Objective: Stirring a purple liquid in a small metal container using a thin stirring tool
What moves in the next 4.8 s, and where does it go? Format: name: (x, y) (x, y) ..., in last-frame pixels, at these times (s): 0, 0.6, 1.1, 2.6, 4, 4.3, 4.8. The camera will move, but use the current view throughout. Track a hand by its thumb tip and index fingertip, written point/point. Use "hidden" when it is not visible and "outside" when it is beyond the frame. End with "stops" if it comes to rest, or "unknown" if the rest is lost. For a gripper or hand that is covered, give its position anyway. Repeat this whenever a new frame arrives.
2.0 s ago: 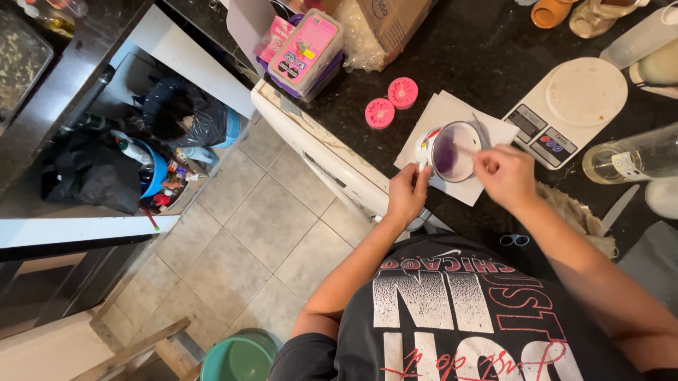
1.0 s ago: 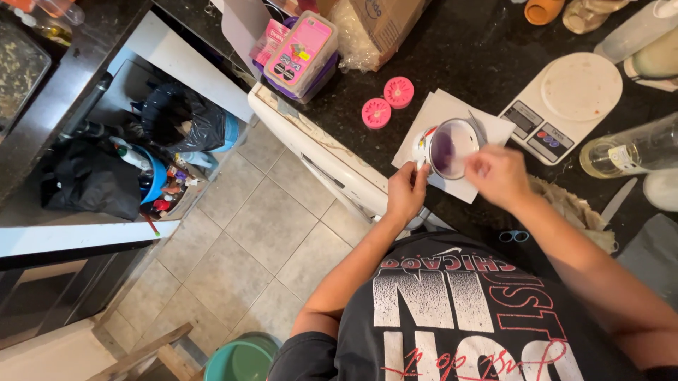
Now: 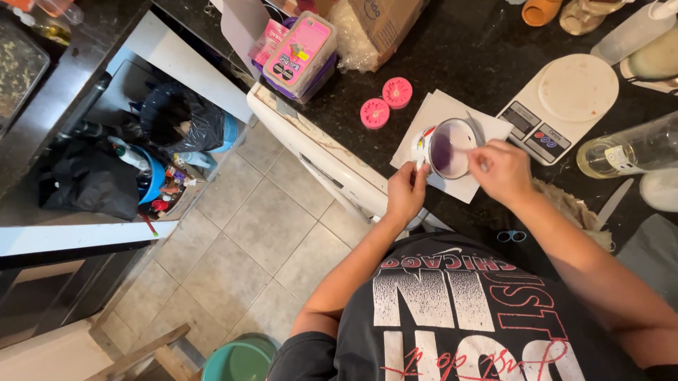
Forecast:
thin wooden stirring stick: (462, 151) (462, 149) (456, 167) (462, 155) (461, 162) (461, 161) (464, 155)

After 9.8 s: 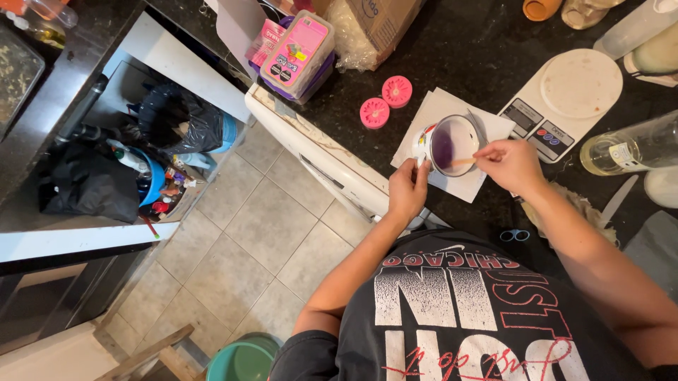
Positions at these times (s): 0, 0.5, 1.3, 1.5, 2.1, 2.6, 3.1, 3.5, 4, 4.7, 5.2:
small white enamel pot: (452, 145) (451, 144) (431, 140) (431, 140) (432, 139) (433, 140) (435, 151) (441, 160) (443, 160) (447, 157) (448, 156)
thin wooden stirring stick: (465, 161) (463, 158) (428, 142) (442, 142) (445, 152) (445, 148) (450, 138) (460, 157) (458, 161) (448, 168) (458, 162)
left hand: (427, 164)/(422, 176) (426, 162)/(420, 175) (400, 153)/(404, 167) (402, 153)/(405, 168) (401, 153)/(405, 167) (403, 154)/(407, 168) (403, 162)/(406, 170) (408, 172)/(410, 174) (410, 172)/(411, 176) (414, 171)/(413, 176) (417, 170)/(415, 175)
right hand: (475, 161)/(475, 155) (473, 158)/(474, 155) (431, 147)/(426, 145) (447, 140)/(446, 140) (446, 149)/(447, 152) (447, 150)/(448, 152) (461, 136)/(461, 135) (471, 160)/(466, 157) (469, 167)/(464, 163) (455, 171)/(452, 171) (466, 171)/(463, 169)

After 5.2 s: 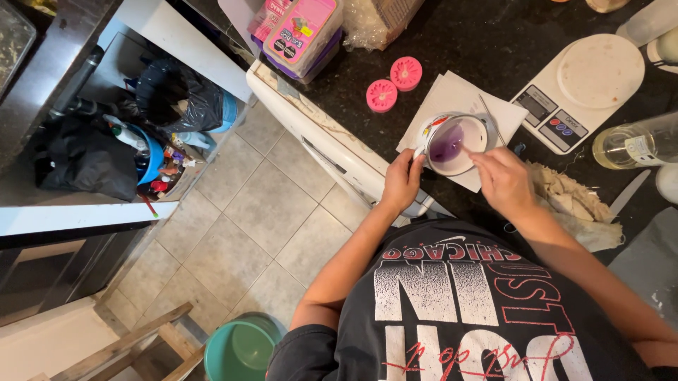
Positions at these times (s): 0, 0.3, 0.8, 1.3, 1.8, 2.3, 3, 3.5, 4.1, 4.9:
small white enamel pot: (456, 144) (458, 141) (460, 140) (460, 137) (458, 136) (440, 127) stops
thin wooden stirring stick: (465, 150) (460, 159) (466, 152) (470, 146) (470, 144) (440, 143) (448, 142) (430, 138) (430, 135) (445, 125)
left hand: (422, 157)/(420, 162) (425, 156)/(422, 163) (430, 152)/(425, 161) (429, 151)/(425, 161) (424, 148)/(421, 158) (397, 145)/(403, 155) (392, 164)/(400, 170) (399, 168)/(406, 174) stops
right hand: (473, 160)/(470, 158) (470, 161)/(466, 160) (477, 153)/(473, 152) (480, 149)/(476, 146) (478, 145)/(473, 144) (443, 143)/(440, 142) (452, 143)/(448, 142) (437, 143)/(433, 143) (437, 142)/(435, 142) (452, 131)/(449, 131)

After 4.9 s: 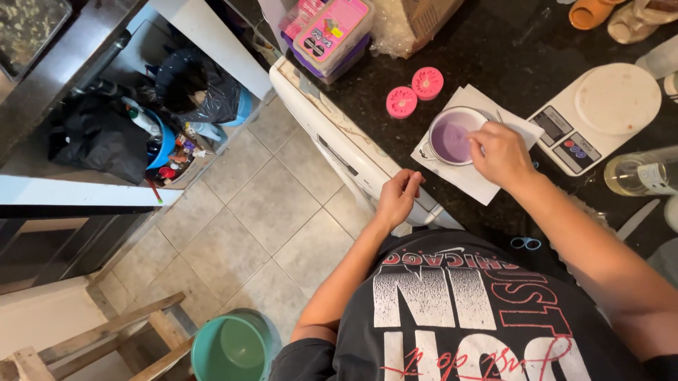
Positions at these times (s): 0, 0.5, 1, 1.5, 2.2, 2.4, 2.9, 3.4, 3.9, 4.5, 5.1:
thin wooden stirring stick: (465, 135) (468, 147) (452, 144) (466, 130) (460, 127) (457, 157) (468, 130) (445, 142) (455, 157) (454, 129) (452, 136)
left hand: (418, 174)/(423, 183) (414, 175)/(421, 182) (417, 174)/(423, 182) (416, 175)/(421, 183) (417, 175)/(423, 183) (416, 174)/(422, 182) (414, 176)/(421, 185) (411, 177)/(420, 184) (406, 185)/(412, 179) (411, 187)/(415, 183) (413, 183)/(417, 179)
right hand: (472, 142)/(468, 141) (473, 150)/(474, 154) (450, 153)/(449, 155) (473, 137)/(471, 135) (467, 136)/(463, 136) (456, 164)/(454, 163) (472, 136)/(471, 136) (449, 149)/(444, 149) (459, 164)/(457, 164) (457, 145)/(457, 144) (458, 147)/(454, 145)

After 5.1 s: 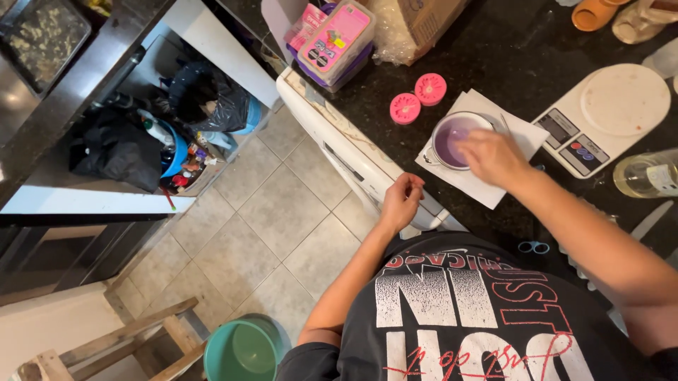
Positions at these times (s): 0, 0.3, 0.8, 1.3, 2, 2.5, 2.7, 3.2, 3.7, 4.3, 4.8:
small white enamel pot: (462, 141) (462, 141) (463, 142) (465, 133) (453, 136) (475, 122) (484, 131) (474, 121) (489, 116) (494, 113) (479, 136)
thin wooden stirring stick: (456, 142) (481, 141) (537, 147) (496, 152) (496, 152) hidden hidden hidden hidden hidden hidden
left hand: (418, 188)/(422, 184) (415, 174)/(419, 179) (430, 154)/(430, 163) (456, 166)/(457, 171) (386, 206)/(389, 203) (388, 207)/(392, 205) (386, 208)/(389, 206) (391, 205)/(396, 203) (397, 206)/(403, 204) stops
right hand: (462, 152)/(458, 150) (492, 151)/(486, 144) (555, 163)/(559, 153) (486, 182)/(487, 181) (466, 158)/(462, 168) (476, 153)/(475, 158) (493, 158)/(490, 164) (485, 153)/(484, 158) (488, 148)/(489, 155) (490, 147)/(496, 153) (498, 164)/(498, 170)

